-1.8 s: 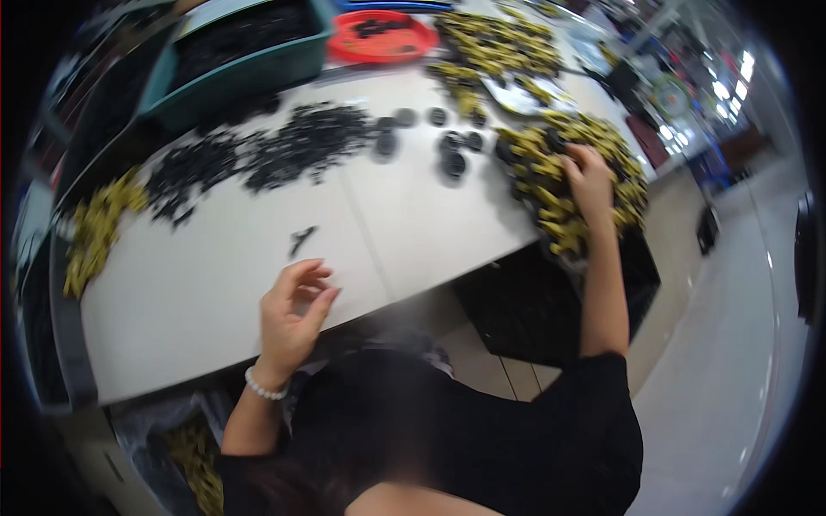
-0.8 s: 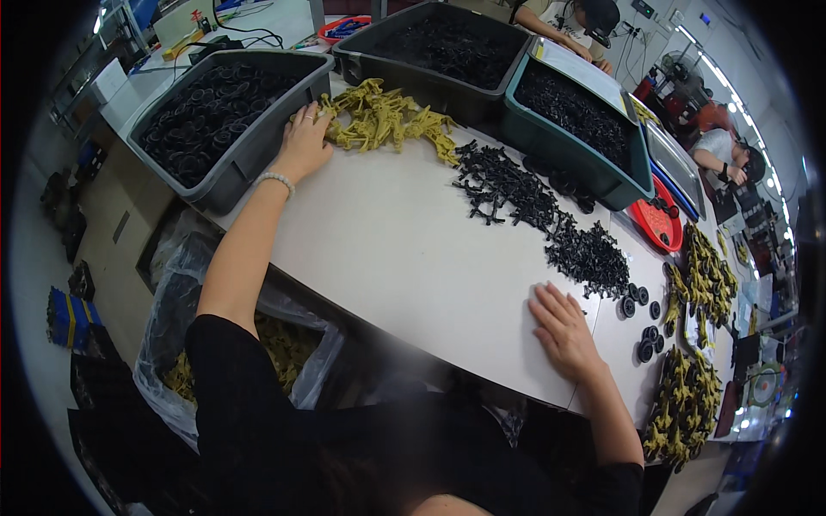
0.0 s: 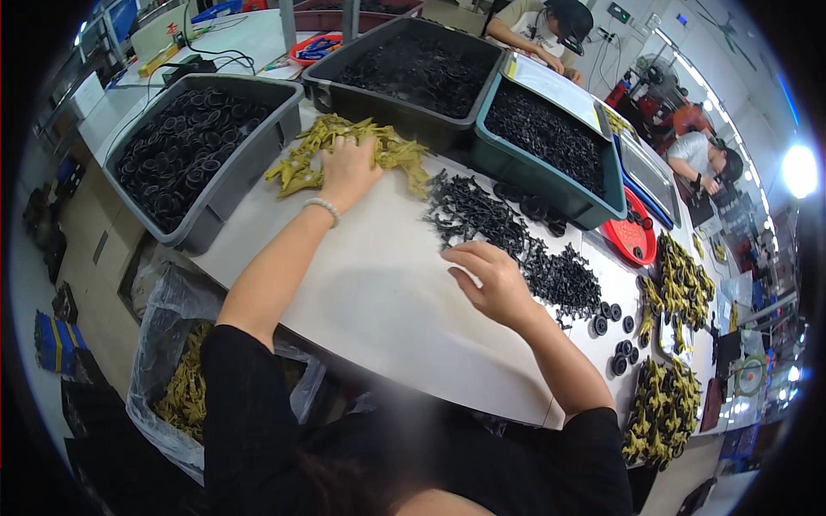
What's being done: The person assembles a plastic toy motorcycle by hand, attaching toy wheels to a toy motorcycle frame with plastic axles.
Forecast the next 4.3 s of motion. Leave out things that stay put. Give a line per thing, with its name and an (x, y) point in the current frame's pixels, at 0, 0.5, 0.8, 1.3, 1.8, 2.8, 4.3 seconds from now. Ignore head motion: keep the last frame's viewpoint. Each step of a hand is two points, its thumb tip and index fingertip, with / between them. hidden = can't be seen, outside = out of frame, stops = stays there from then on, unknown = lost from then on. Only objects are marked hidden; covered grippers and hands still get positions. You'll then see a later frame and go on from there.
yellow motorcycle frame half: hidden (484, 336) (505, 360) (500, 359) (532, 372) (568, 375) (593, 371)
yellow motorcycle frame half: hidden (475, 334) (490, 358) (483, 351) (518, 366) (566, 351) (586, 351)
left hand: (376, 168)/(368, 140) (435, 343)/(465, 334) (451, 370)/(486, 353) (497, 398)/(491, 383) (525, 407)/(518, 400) (522, 391)/(536, 375) (419, 354)/(441, 348)
right hand: (457, 270)/(451, 257) (512, 338)/(505, 320) (516, 380)/(506, 366) (509, 385)/(501, 373) (535, 398)/(535, 387) (547, 382)/(567, 351) (502, 341)/(507, 309)

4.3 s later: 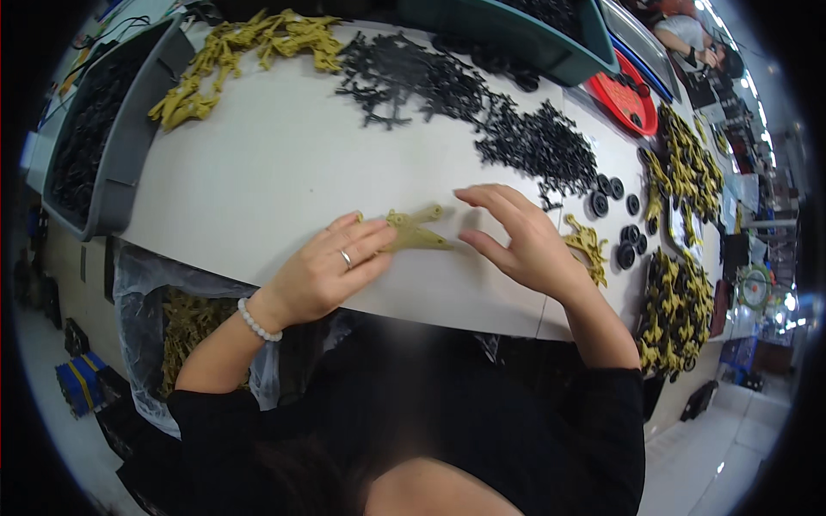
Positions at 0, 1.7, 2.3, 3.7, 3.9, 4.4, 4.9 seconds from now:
yellow motorcycle frame half: (403, 236) (445, 231) (493, 281) (487, 273) (500, 270) (508, 275) (508, 275)
yellow motorcycle frame half: (403, 226) (443, 222) (494, 269) (509, 244) (512, 233) (520, 230) (525, 230)
left hand: (361, 268)/(383, 257) (443, 267)/(393, 188) (479, 290)/(526, 230) (506, 316)/(489, 321) (523, 313)/(507, 313) (481, 280)/(476, 263) (306, 52)/(304, 31)
right hand: (467, 236)/(466, 192) (481, 244)/(478, 229) (520, 285)/(508, 272) (544, 248)/(537, 242) (545, 239)/(542, 226) (550, 249)/(547, 236) (419, 147)/(417, 136)

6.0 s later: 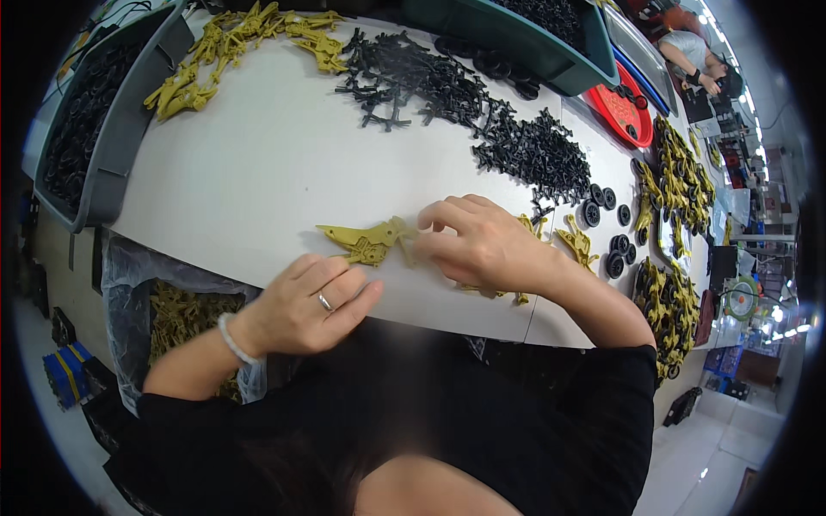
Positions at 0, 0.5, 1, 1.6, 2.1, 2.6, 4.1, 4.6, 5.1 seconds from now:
yellow motorcycle frame half: (368, 245) (376, 244) (382, 239) (415, 258) (415, 266) stops
yellow motorcycle frame half: (369, 237) (379, 235) (388, 231) (430, 219) stops
yellow motorcycle frame half: hidden hidden hidden hidden (172, 96) (259, 177) (316, 238) (304, 254) (304, 254)
yellow motorcycle frame half: hidden hidden hidden hidden (174, 89) (261, 163) (340, 191) (338, 207) (338, 207)
yellow motorcycle frame half: hidden hidden hidden hidden hidden hidden hidden (165, 95) (210, 153)
yellow motorcycle frame half: hidden hidden hidden hidden hidden hidden hidden (178, 83) (230, 138)
left hand: (360, 308)/(373, 290) (412, 289)/(403, 271) (414, 295)/(406, 283) (459, 313)/(428, 309) (200, 115)/(190, 100) (263, 218)/(276, 186) (364, 278)/(348, 276) (178, 102)/(162, 93) (214, 162)/(210, 145)
right hand: (441, 262)/(427, 250) (436, 278)/(426, 262) (447, 276)/(440, 263) (476, 220)/(469, 211) (453, 189)/(450, 179) (328, 170)/(303, 165) (375, 181)/(371, 173) (385, 180)/(383, 169) (312, 150)/(299, 133)

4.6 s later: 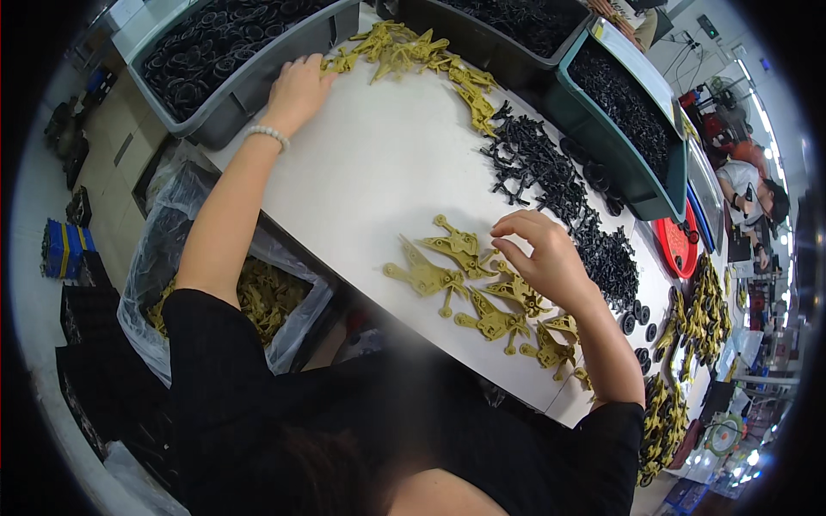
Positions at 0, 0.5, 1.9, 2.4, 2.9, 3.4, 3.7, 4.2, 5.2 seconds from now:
yellow motorcycle frame half: (332, 64) (376, 147) (359, 219) (352, 234) (352, 234) (352, 234) (352, 234) (373, 239) (379, 239)
yellow motorcycle frame half: (338, 59) (381, 141) (392, 196) (402, 191) stops
yellow motorcycle frame half: hidden hidden hidden (384, 41) (373, 52) (344, 194) (336, 194) (329, 151) (315, 172)
yellow motorcycle frame half: hidden hidden hidden (389, 34) (377, 44) (344, 175) (335, 185) (321, 144) (310, 163)
left hand: (332, 77)/(320, 58) (355, 152)/(362, 136) (378, 250)/(360, 240) (424, 60)/(398, 64) (357, 58)/(346, 56) (317, 209)/(314, 197) (322, 205)/(315, 188) (368, 260)/(360, 236) (341, 203)/(333, 203)
right hand: (501, 243)/(502, 234) (454, 191)/(447, 171) (437, 203)/(437, 198) (478, 206)/(479, 200) (470, 202)/(467, 196) (344, 179)/(345, 157) (342, 193)/(346, 183) (363, 166)/(355, 161) (354, 188)/(335, 165)

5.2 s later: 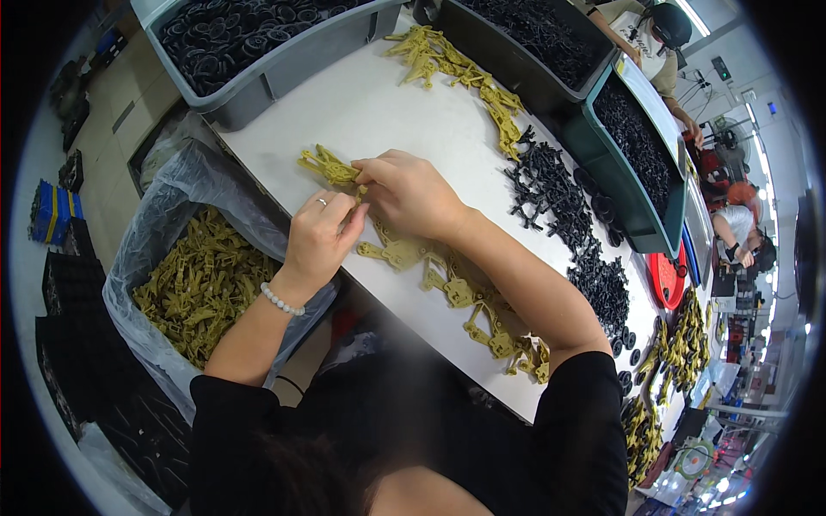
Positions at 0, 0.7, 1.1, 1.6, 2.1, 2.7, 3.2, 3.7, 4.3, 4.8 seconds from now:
yellow motorcycle frame half: (333, 172) (352, 186) stops
yellow motorcycle frame half: (334, 164) (390, 145) (394, 157) stops
yellow motorcycle frame half: hidden hidden (478, 81) (481, 67) (378, 121) (308, 136) (304, 132) (308, 134) stops
yellow motorcycle frame half: hidden hidden hidden hidden hidden (483, 81) (367, 84) (347, 104) stops
left hand: (359, 208)/(352, 207) (362, 216)/(349, 215) (386, 103)/(374, 99) (409, 111)/(405, 98) (368, 130)/(374, 108) (278, 148)/(297, 130) (302, 151)/(296, 134) (308, 154)/(299, 131) (439, 283)/(457, 238) (520, 397)/(542, 382)
right hand: (374, 194)/(357, 169) (416, 157)/(419, 156) (487, 91)/(496, 76) (488, 81)/(492, 63) (404, 136)/(386, 109) (494, 92)/(489, 80) (380, 71)/(364, 63) (395, 107)/(387, 96) (630, 366)/(632, 358) (602, 342)/(604, 335)

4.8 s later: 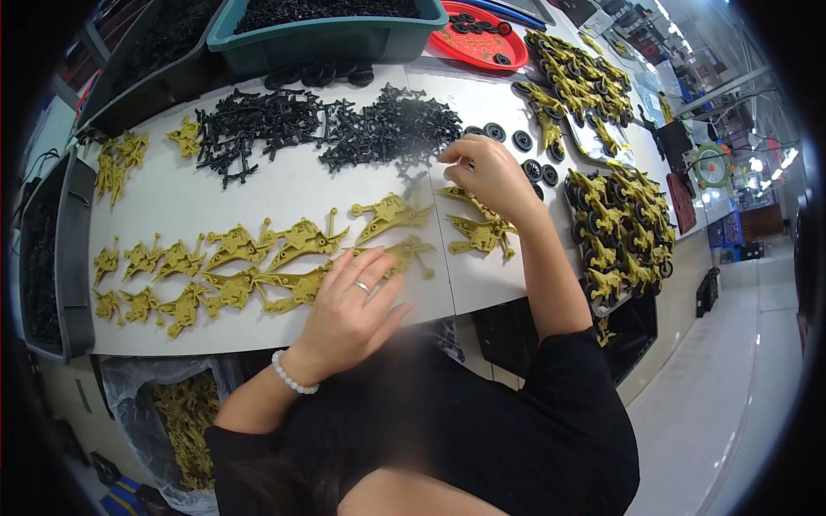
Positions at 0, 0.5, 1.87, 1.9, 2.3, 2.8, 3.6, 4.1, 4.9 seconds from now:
yellow motorcycle frame half: (481, 236) (481, 236) (447, 251) (446, 251) (442, 251) (438, 248) (393, 248) (398, 257) (397, 261)
small black plastic kickstand: hidden (450, 146) (486, 257) (480, 258) (465, 260) (457, 256) (424, 260) (422, 285) (400, 302)
small black plastic axle: hidden hidden hidden hidden hidden hidden hidden (429, 164) (439, 225)
left hand: (400, 309)/(399, 278) (405, 293)/(404, 268) (449, 262)/(456, 260) (446, 261)/(456, 260) (445, 263)/(455, 259) (441, 257)/(453, 255) (384, 252)/(402, 252) (388, 272)/(392, 261) (378, 261)/(382, 249)
right hand: (452, 167)/(450, 159) (451, 152)/(453, 148) (486, 264)/(490, 249) (478, 267)/(483, 252) (467, 269)/(472, 256) (469, 267)/(466, 255) (445, 186)/(434, 175) (444, 158)/(427, 155) (454, 233)/(451, 224)

